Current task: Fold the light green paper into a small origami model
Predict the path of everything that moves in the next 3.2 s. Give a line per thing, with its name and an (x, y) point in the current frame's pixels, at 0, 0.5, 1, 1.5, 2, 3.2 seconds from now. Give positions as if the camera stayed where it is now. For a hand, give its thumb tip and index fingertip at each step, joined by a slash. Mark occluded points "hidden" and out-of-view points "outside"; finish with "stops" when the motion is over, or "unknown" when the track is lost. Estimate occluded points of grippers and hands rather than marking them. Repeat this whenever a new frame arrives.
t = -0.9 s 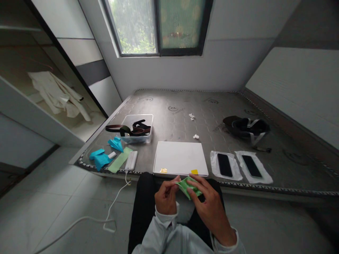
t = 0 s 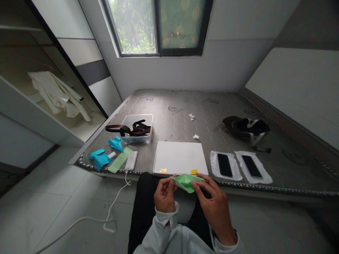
light green origami paper: (187, 182) (185, 181) (185, 182) (188, 184) (188, 184) (187, 170)
left hand: (173, 180)/(172, 181) (172, 179)/(170, 180) (173, 179)/(171, 180) (186, 184)/(182, 181) (180, 180)/(180, 180) (169, 173)/(170, 170)
right hand: (194, 185)/(192, 184) (190, 192)/(187, 180) (193, 187)/(190, 183) (193, 185)/(198, 170) (197, 178)/(191, 183) (196, 167)/(197, 165)

